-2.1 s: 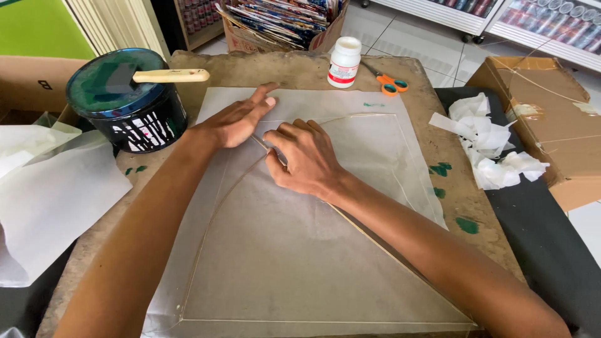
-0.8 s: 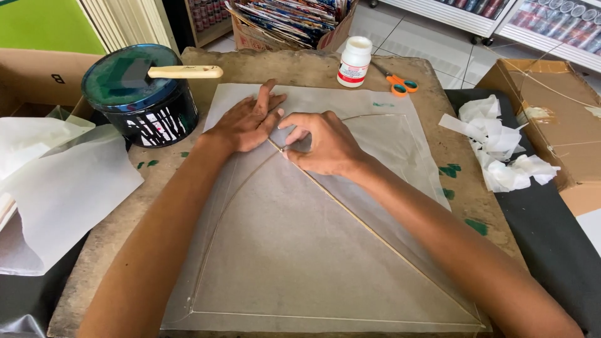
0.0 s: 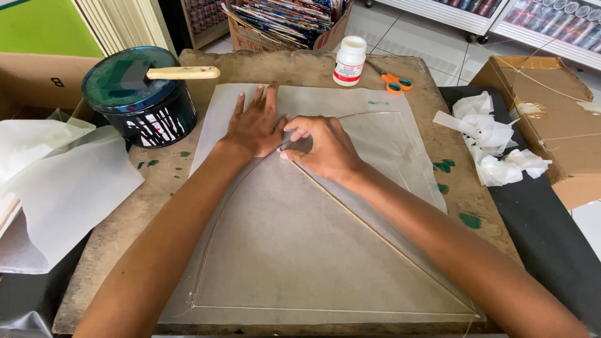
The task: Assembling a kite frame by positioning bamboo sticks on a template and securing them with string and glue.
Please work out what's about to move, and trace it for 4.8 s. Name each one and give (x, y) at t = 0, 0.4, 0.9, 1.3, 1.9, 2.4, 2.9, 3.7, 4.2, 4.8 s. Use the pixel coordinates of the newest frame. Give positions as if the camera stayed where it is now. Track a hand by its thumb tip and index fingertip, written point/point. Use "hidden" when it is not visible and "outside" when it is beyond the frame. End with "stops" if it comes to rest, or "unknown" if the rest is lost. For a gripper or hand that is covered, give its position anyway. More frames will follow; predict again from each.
left hand: (287, 117)/(279, 88) (285, 119)/(280, 87) (285, 122)/(285, 91) (278, 120)/(286, 95) (258, 153)/(283, 136) (269, 159)/(285, 158) (268, 164)/(284, 163) (266, 168)/(286, 163) stops
right hand: (290, 153)/(285, 131) (293, 159)/(286, 139) (309, 174)/(295, 154) (316, 177)/(295, 153) (330, 187)/(301, 155) (346, 186)/(304, 154) (359, 195)/(312, 165) (347, 202)/(312, 161) (356, 210)/(325, 165) (362, 223)/(331, 180)

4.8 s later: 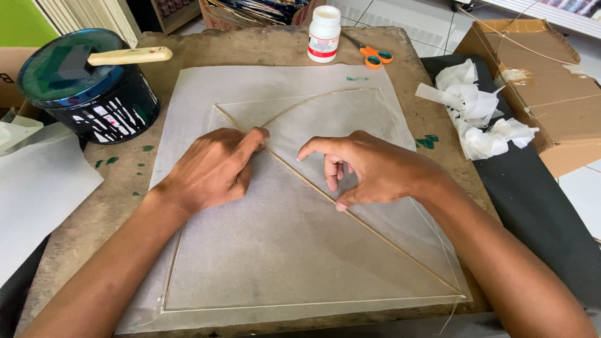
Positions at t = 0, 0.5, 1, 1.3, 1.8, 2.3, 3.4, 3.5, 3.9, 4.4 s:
bamboo kite frame with string: (302, 177) (302, 177) (297, 175) (294, 173) (295, 172) (293, 171) (291, 168) stops
left hand: (235, 159)/(259, 149) (233, 161)/(258, 147) (214, 154)/(237, 121) (215, 147)/(234, 118) (204, 142)/(218, 108) (195, 134)/(209, 104) (195, 134)/(205, 99) (194, 134)/(203, 101) (198, 133)/(204, 95) (202, 129)/(208, 100)
right hand: (343, 209)/(308, 166) (330, 209)/(295, 163) (292, 163)/(267, 159) (284, 154)/(262, 148) (270, 155)/(235, 129) (257, 151)/(222, 119) (242, 142)/(208, 103) (242, 140)/(208, 100) (244, 141)/(208, 99) (259, 158)/(225, 117)

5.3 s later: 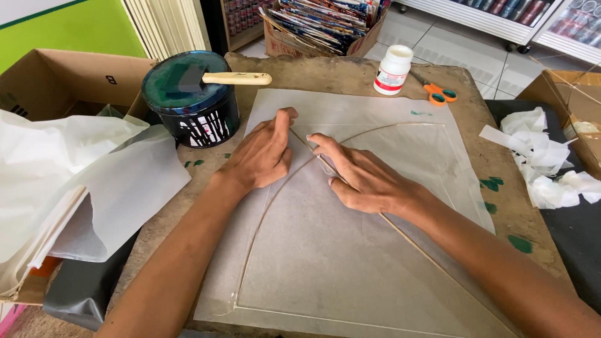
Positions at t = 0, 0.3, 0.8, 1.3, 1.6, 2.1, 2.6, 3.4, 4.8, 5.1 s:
bamboo kite frame with string: (359, 192) (358, 193) (360, 194) (361, 195) (361, 197) (365, 202) (366, 202) (363, 200) (374, 208) (373, 203)
left hand: (281, 146)/(294, 126) (284, 149)/(293, 137) (293, 161)/(313, 138) (295, 162)/(316, 138) (301, 167)/(324, 147) (307, 175)/(328, 158) (306, 174)/(330, 157) (306, 172)/(328, 159) (349, 212)/(363, 215) (381, 172)/(391, 167)
right hand: (336, 182)/(310, 140) (339, 182)/(312, 141) (364, 196)/(336, 148) (367, 196)/(335, 155) (375, 199)/(344, 154) (398, 214)/(360, 173) (405, 220)/(368, 184) (399, 217)/(370, 181) (438, 174)/(420, 144) (455, 149)/(446, 118)

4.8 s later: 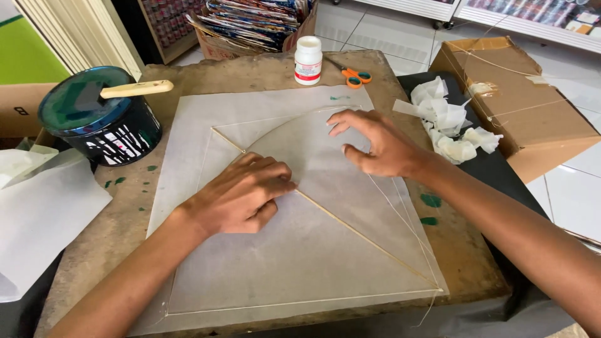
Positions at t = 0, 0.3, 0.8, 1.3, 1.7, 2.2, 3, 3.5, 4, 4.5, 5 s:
left hand: (269, 198)/(285, 199) (296, 155)/(306, 149) (331, 126)/(341, 102) (330, 127)/(342, 106) (331, 128)/(339, 113) (329, 129)/(338, 111) (329, 132)/(338, 117) (330, 132)/(337, 119) (329, 132)/(338, 120) (330, 134)/(337, 121) (327, 130)/(339, 113)
right hand: (348, 148)/(325, 124) (364, 123)/(351, 96) (366, 129)/(353, 97) (365, 128)/(350, 97) (368, 127)/(351, 89) (361, 132)/(350, 93) (370, 131)/(356, 92) (372, 131)/(358, 89) (369, 133)/(354, 95) (364, 134)/(350, 97) (372, 132)/(356, 90)

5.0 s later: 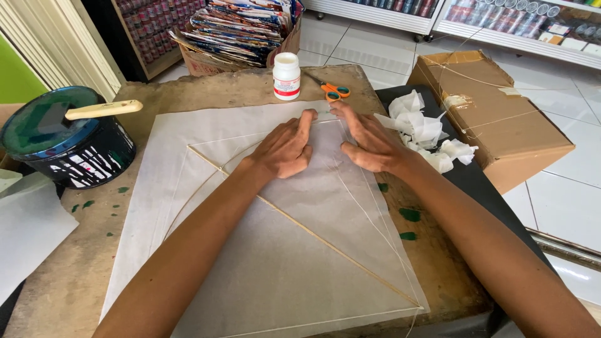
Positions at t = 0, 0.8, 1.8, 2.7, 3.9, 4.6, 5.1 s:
bamboo kite frame with string: (266, 201) (267, 209) (230, 206) (212, 213) (211, 214) (210, 215) (216, 217)
left hand: (303, 147)/(315, 129) (175, 220)/(187, 210) (135, 281)/(163, 234) (132, 304)/(149, 251) (130, 304)/(152, 249) (128, 305)/(146, 253) (135, 305)/(152, 251)
right hand: (349, 147)/(331, 106) (269, 215)/(252, 176) (186, 270)/(174, 256) outside outside outside outside

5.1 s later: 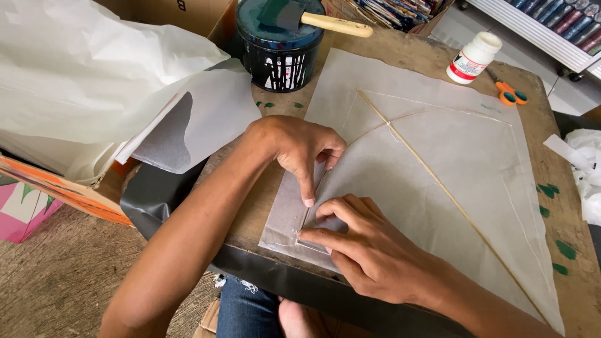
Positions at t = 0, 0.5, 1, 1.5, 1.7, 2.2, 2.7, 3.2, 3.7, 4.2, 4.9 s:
bamboo kite frame with string: (425, 168) (427, 171) (426, 170) (425, 170) (424, 169) (427, 169) (429, 167) (446, 181) (457, 185) (454, 191) (456, 192)
left hand: (306, 209)/(323, 171) (305, 209)/(322, 170) (306, 209)/(322, 171) (305, 209)/(323, 170) (305, 208)/(322, 170) (306, 209)/(322, 170) (327, 200)/(325, 165) (386, 144)/(392, 148) (404, 140)/(449, 129) (393, 144)/(437, 132) (396, 147)/(433, 146)
right hand: (334, 247)/(301, 237) (335, 249)/(300, 238) (338, 249)/(300, 239) (335, 257)/(297, 246) (334, 260)/(297, 247) (342, 252)/(311, 228) (416, 204)/(404, 174) (468, 194)/(463, 166) (491, 212)/(475, 185) (498, 215)/(475, 185) (503, 226)/(480, 187)

